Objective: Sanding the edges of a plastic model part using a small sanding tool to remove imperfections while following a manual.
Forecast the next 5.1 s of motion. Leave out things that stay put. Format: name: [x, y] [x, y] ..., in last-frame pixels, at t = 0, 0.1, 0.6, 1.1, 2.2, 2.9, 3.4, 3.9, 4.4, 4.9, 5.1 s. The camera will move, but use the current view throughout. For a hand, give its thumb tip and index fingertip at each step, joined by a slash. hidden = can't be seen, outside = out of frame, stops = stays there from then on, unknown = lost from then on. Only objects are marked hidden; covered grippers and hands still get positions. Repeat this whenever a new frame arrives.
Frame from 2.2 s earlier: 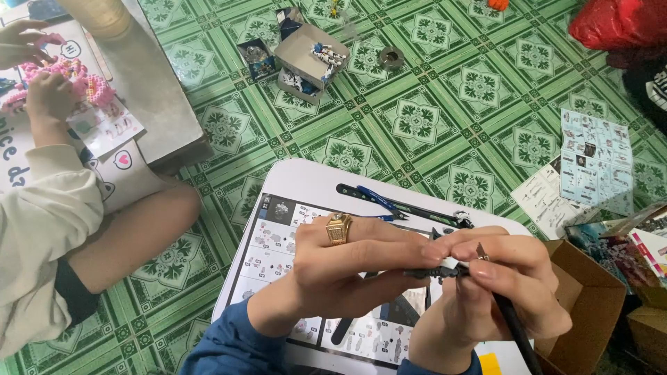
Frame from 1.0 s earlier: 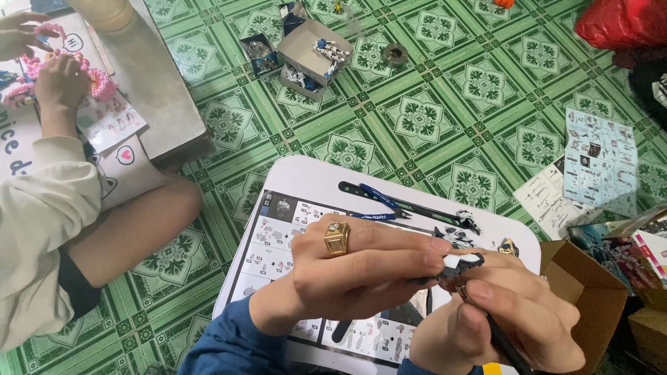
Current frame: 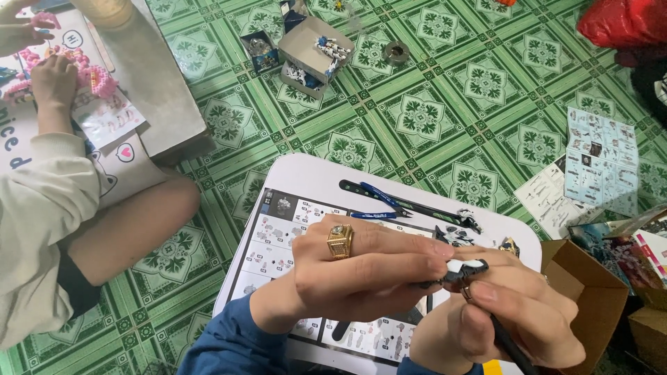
grey and white plastic model part: [462, 271] [462, 271] [461, 264] [461, 266] [460, 269] [460, 275] [461, 284] [469, 301] [464, 298] [451, 273] [448, 266]
black hobby knife: [500, 335] [500, 335] [488, 334] [495, 335] [499, 335] [496, 339] [513, 341] [530, 341] [524, 337] [536, 329] [523, 338]
left hand: [434, 276]/[434, 271] [433, 273]/[434, 271] [431, 271]/[437, 269] [432, 275]/[434, 268] [429, 274]/[431, 265] [434, 291]/[435, 277] [429, 308]/[432, 288] [446, 306]/[443, 305] [443, 307]/[442, 289] [434, 276]/[434, 263] [428, 266]/[435, 251]
right hand: [476, 313]/[483, 295] [474, 315]/[484, 294] [458, 308]/[485, 292] [472, 307]/[486, 289] [482, 317]/[506, 289] [470, 334]/[483, 300] [538, 367]/[519, 315] [486, 320]/[519, 304] [493, 314]/[514, 297] [558, 343]/[553, 303] [516, 327]/[513, 299]

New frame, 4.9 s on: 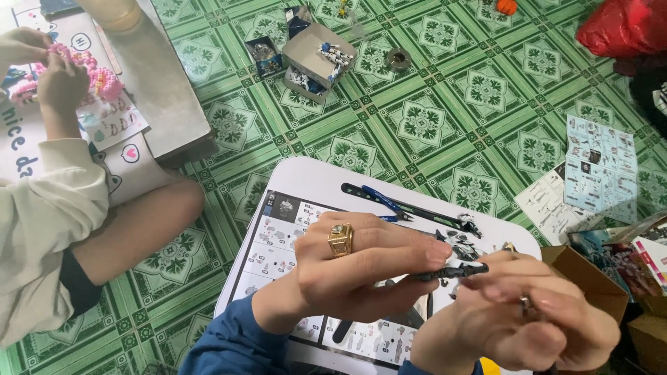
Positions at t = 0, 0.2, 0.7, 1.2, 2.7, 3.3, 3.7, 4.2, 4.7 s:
grey and white plastic model part: [451, 272] [448, 265] [447, 258] [438, 251] [446, 267] [453, 268] [458, 280] [439, 240] [445, 254]
black hobby knife: [535, 328] [522, 337] [529, 313] [509, 309] [511, 313] [520, 309] [521, 299] [543, 327] [488, 329]
left hand: [435, 276]/[434, 262] [429, 265]/[435, 251] [430, 266]/[432, 244] [424, 257]/[423, 235] [416, 261]/[421, 262] [415, 255]/[434, 256] [421, 269]/[439, 277] [412, 238]/[419, 242] [423, 253]/[429, 257]
right hand: [556, 342]/[551, 303] [515, 326]/[512, 298] [533, 290]/[513, 253] [469, 262]/[473, 247] [483, 286]/[473, 255] [498, 292]/[480, 261] [509, 295]/[492, 264] [549, 285]/[550, 266] [454, 296]/[479, 278]

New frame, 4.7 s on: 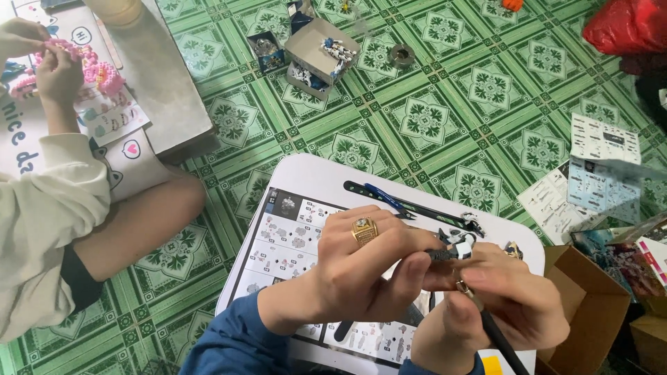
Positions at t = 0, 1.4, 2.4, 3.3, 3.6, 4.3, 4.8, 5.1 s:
grey and white plastic model part: [450, 252] [450, 247] [450, 245] [449, 244] [447, 248] [441, 245] [456, 222] [435, 209]
black hobby knife: hidden hidden hidden hidden hidden hidden [485, 279] [440, 262]
left hand: [427, 251]/[433, 255] [431, 246]/[437, 247] [432, 244]/[434, 243] [433, 241]/[434, 243] [428, 247]/[429, 249] [429, 249]/[430, 255] [437, 238]/[439, 218] [420, 211]/[414, 193]
right hand: [457, 295]/[483, 277] [458, 283]/[479, 271] [452, 279]/[478, 267] [461, 277]/[478, 264] [529, 327]/[518, 279] [446, 263]/[459, 242] [565, 266]/[516, 220] [442, 221]/[461, 212]

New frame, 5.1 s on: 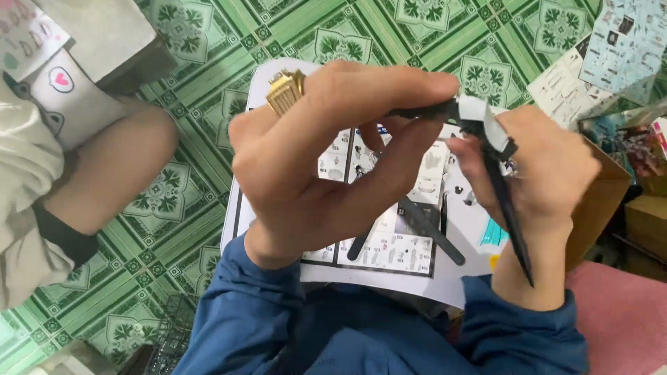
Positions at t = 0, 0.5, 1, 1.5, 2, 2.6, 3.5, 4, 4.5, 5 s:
grey and white plastic model part: [464, 112] [485, 113] [468, 121] [466, 135] [478, 139] [515, 163] [494, 164] [525, 146] [513, 157] [505, 174]
black hobby knife: hidden [435, 205] [459, 220] stops
small thin black stick: hidden hidden hidden [499, 182] [475, 204] [525, 210] [527, 196] [528, 195] [532, 187] [519, 201]
left hand: [436, 120]/[434, 87] [431, 136]/[426, 119] [446, 140]/[441, 127] [442, 147]/[450, 132] [458, 145]/[470, 133] [476, 183]/[493, 174] [483, 181]/[506, 152] [488, 172]/[511, 152] [477, 165]/[517, 135] [483, 177]/[516, 144]
right hand: [453, 132]/[479, 117] [435, 187]/[422, 169] [445, 197]/[453, 193] [504, 180]/[491, 173] [467, 204]/[462, 186] [504, 204]/[521, 178] [486, 177]/[510, 152] [491, 171]/[495, 165] [487, 157]/[508, 135] [474, 166]/[506, 140]

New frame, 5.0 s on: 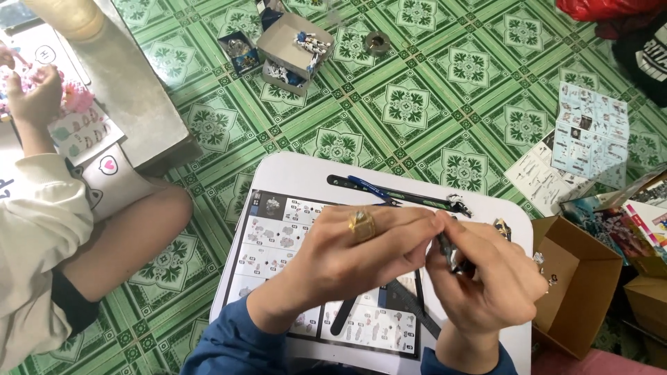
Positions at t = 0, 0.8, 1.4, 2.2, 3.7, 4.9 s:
grey and white plastic model part: [445, 246] [448, 241] [437, 230] [427, 230] [426, 211] [417, 216]
flat yellow plastic tool: [473, 314] [473, 314] [473, 314] [473, 314] [473, 314] [497, 346]
small thin black stick: [465, 268] [478, 262] [482, 254] [459, 259] hidden hidden
left hand: [426, 248]/[436, 226] [425, 235]/[440, 223] [427, 227]/[437, 215] [418, 221]/[429, 211] [408, 213]/[411, 198] [411, 227]/[408, 212]
right hand: [431, 240]/[447, 220] [438, 235]/[452, 215] [443, 220]/[456, 203] [434, 211]/[444, 202] [415, 257]/[414, 249] [486, 360]/[497, 339]

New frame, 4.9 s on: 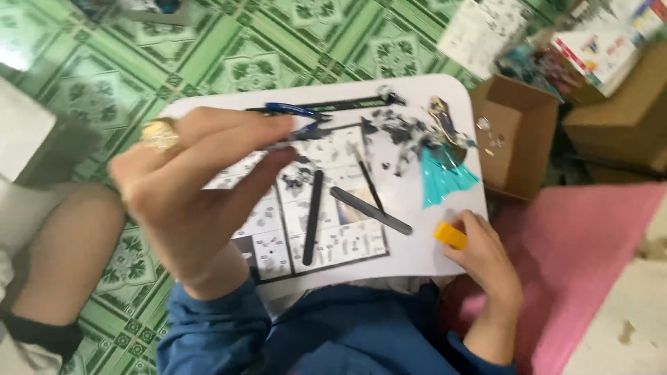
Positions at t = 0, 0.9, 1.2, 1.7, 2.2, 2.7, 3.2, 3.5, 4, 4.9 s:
grey and white plastic model part: [299, 133] [300, 147] [304, 149] [312, 155] [312, 156] [328, 159] [321, 156] [332, 160] [318, 160] [309, 152]
flat yellow plastic tool: [451, 235] [295, 176] [325, 149] [318, 164] [303, 167] [345, 154] hidden hidden hidden [334, 208]
left hand: [300, 149]/[281, 131] [296, 171]/[279, 148] [294, 169]/[284, 148] [303, 177]/[300, 152] [297, 175]/[295, 152] [312, 176]/[306, 158] [308, 178]/[302, 155] [319, 180]/[303, 161] [310, 180]/[301, 159] [312, 169]/[307, 136]
right hand: [449, 249]/[455, 227] [394, 155]/[435, 110] [417, 155]/[419, 125] [412, 180]/[405, 141] [412, 177]/[405, 142] [411, 163]/[455, 120] [399, 167]/[369, 143] [412, 173]/[388, 147] [420, 188]/[400, 155] [402, 168]/[401, 138]

